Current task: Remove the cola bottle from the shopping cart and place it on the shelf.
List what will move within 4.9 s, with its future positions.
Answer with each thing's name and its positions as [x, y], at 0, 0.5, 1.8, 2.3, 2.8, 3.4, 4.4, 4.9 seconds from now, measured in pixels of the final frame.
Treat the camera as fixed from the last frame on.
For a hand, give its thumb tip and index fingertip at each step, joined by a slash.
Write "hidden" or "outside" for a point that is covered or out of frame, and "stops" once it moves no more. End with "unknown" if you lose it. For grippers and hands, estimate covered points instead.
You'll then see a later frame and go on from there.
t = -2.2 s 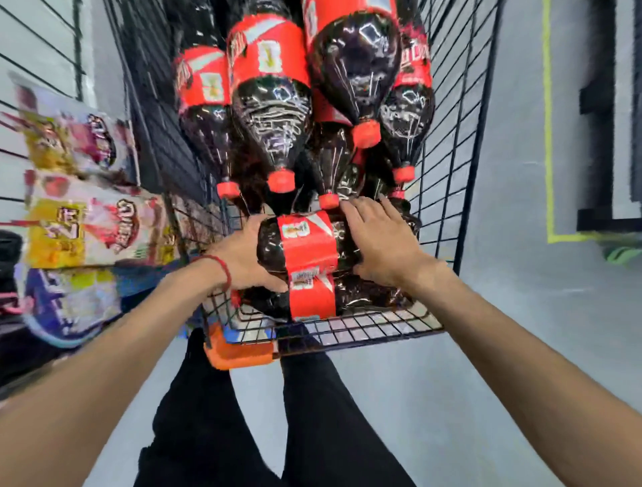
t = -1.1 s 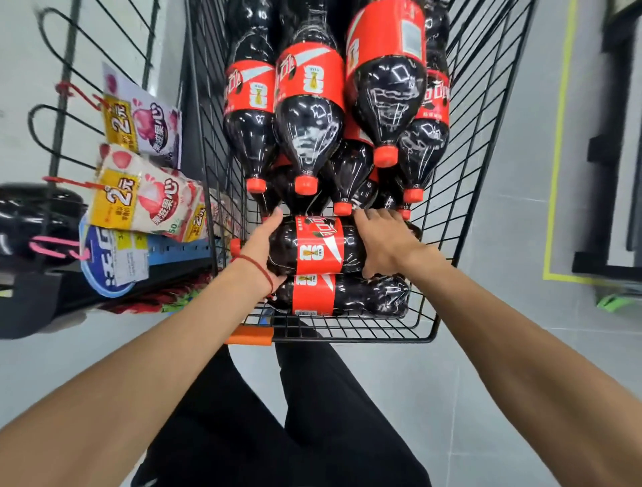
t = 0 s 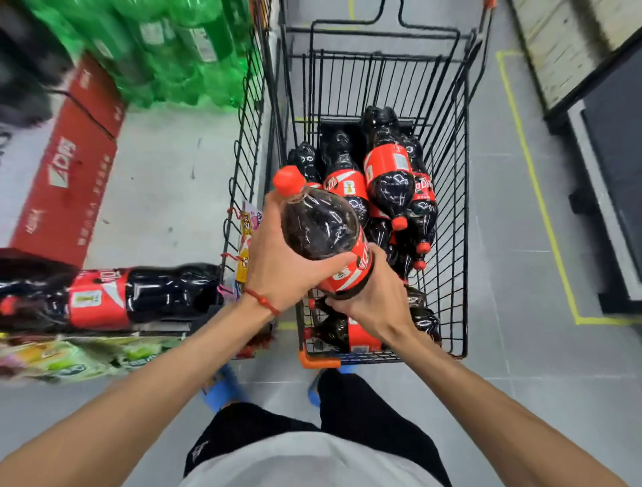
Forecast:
cola bottle with red cap: [331, 246] [120, 233] outside outside outside outside stops
left hand: [356, 252]/[305, 188] [52, 293]/outside outside outside outside outside [273, 270]/[293, 248] [323, 303]/[342, 293]
right hand: [325, 303]/[358, 247] [133, 295]/[178, 221] outside outside outside outside [335, 314]/[335, 296] [378, 330]/[381, 308]

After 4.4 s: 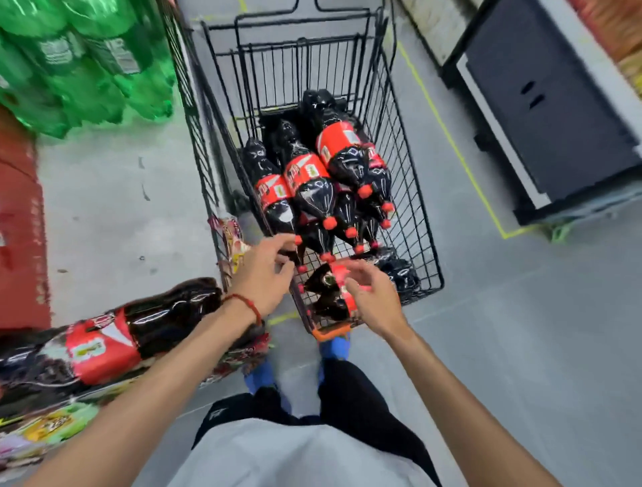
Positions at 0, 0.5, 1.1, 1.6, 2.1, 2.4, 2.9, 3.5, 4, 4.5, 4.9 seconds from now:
cola bottle with red cap: [346, 299] [364, 287] [357, 297] [364, 279] [357, 264] [357, 270] [362, 265] [329, 250] [186, 217] outside outside
left hand: [287, 262]/[299, 237] [325, 283]/[338, 270] [323, 318]/[317, 298] [331, 292]/[328, 270] [341, 245]/[314, 252] [334, 255]/[303, 268] [349, 254]/[319, 247] [323, 214]/[285, 184] [233, 228]/[45, 103] unknown
right hand: [348, 284]/[343, 269] [377, 291]/[373, 273] [392, 303]/[365, 273] [396, 300]/[372, 263] [378, 293]/[376, 249] [384, 298]/[375, 259] [374, 296]/[373, 254] [325, 300]/[340, 245] [223, 280]/[226, 199] outside outside

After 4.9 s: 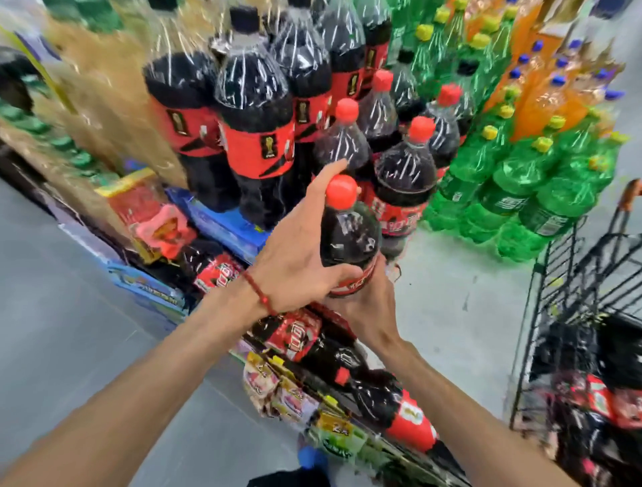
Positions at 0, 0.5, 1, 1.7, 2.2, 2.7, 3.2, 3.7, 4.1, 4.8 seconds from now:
cola bottle with red cap: [350, 246] [323, 218] [321, 214] [295, 214] stops
left hand: [359, 275]/[344, 163] [320, 227]/[288, 133] [312, 224]/[282, 142] [391, 377]/[368, 325] outside outside outside outside outside outside
right hand: [316, 292]/[360, 251] [289, 265]/[328, 232] [280, 261]/[323, 230] [410, 387]/[414, 358] outside outside outside outside outside outside

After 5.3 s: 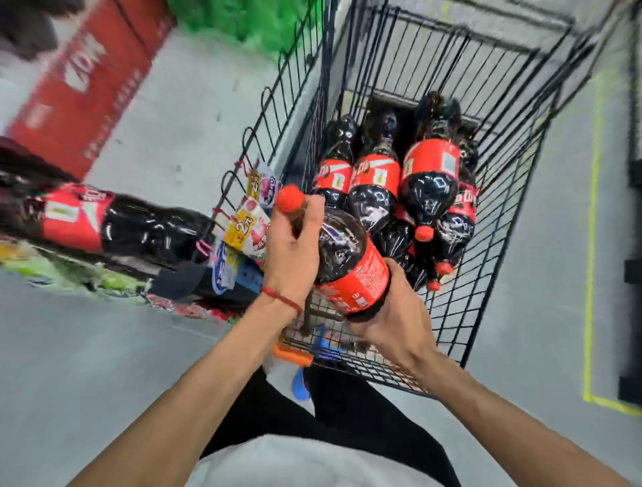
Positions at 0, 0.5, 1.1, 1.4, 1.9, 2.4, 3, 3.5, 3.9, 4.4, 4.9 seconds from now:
cola bottle with red cap: [346, 266] [199, 141] outside outside outside outside outside outside outside hidden hidden
black wire shopping cart: [411, 196] [411, 196] [411, 196] [411, 196] [411, 196] [411, 196] [411, 196] [411, 196] [411, 196] [411, 196] [381, 234]
left hand: [320, 193]/[321, 200] outside outside outside outside outside outside outside [120, 268]/[124, 230] [298, 333]/[316, 313] [340, 341]/[324, 348]
right hand: [341, 327]/[375, 259] [203, 228]/[237, 126] outside outside outside outside outside outside [182, 297]/[181, 267] [357, 370]/[362, 346] [365, 349]/[378, 374]

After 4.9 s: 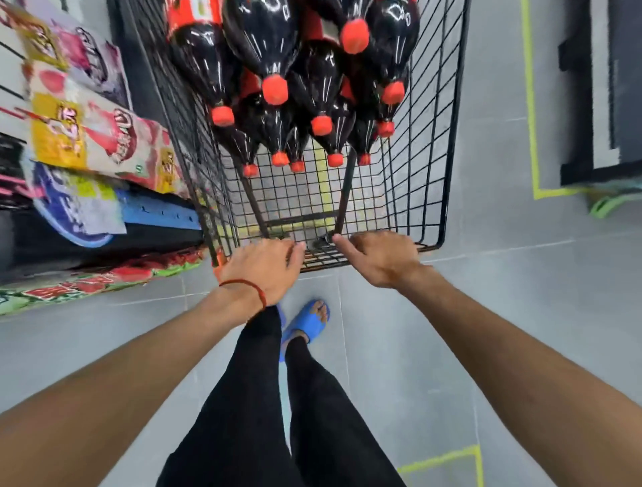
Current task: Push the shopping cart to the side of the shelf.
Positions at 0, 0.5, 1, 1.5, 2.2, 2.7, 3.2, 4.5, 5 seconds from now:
cola bottle with red cap: [349, 12] [349, 12] [349, 12] [349, 12] [349, 12] [349, 12] [349, 12] [349, 12] outside
black wire shopping cart: [311, 110] [310, 107] [310, 66] outside outside outside outside outside outside
left hand: [304, 242]/[291, 257] [314, 226]/[293, 254] [301, 158]/[282, 189] [284, 55]/[262, 98] outside outside outside outside outside
right hand: [336, 238]/[360, 258] [343, 222]/[370, 246] [337, 162]/[357, 187] [324, 67]/[339, 94] outside outside outside outside outside

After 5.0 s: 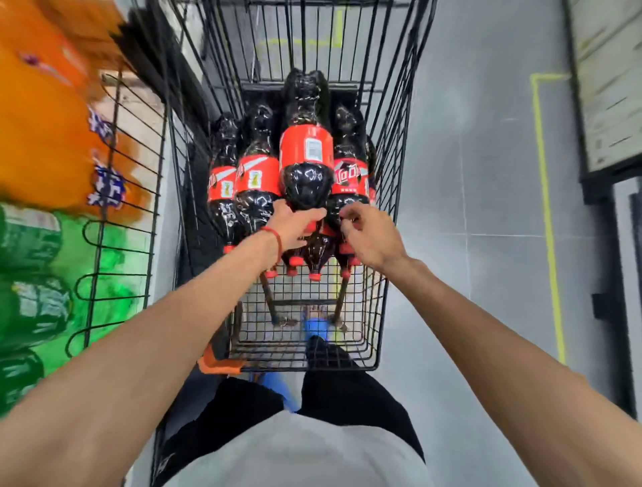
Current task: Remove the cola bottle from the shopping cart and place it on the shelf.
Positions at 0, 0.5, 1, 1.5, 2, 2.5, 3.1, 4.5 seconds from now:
cola bottle with red cap: [306, 151] [294, 148] [269, 191] [258, 219] [159, 343] outside outside outside
left hand: [325, 213]/[297, 205] [298, 193]/[285, 205] [223, 235]/[200, 211] [169, 267]/[150, 253] outside unknown
right hand: [344, 221]/[339, 215] [344, 185]/[333, 138] [295, 201]/[265, 137] [281, 262]/[258, 186] [153, 462]/[146, 355] outside outside outside

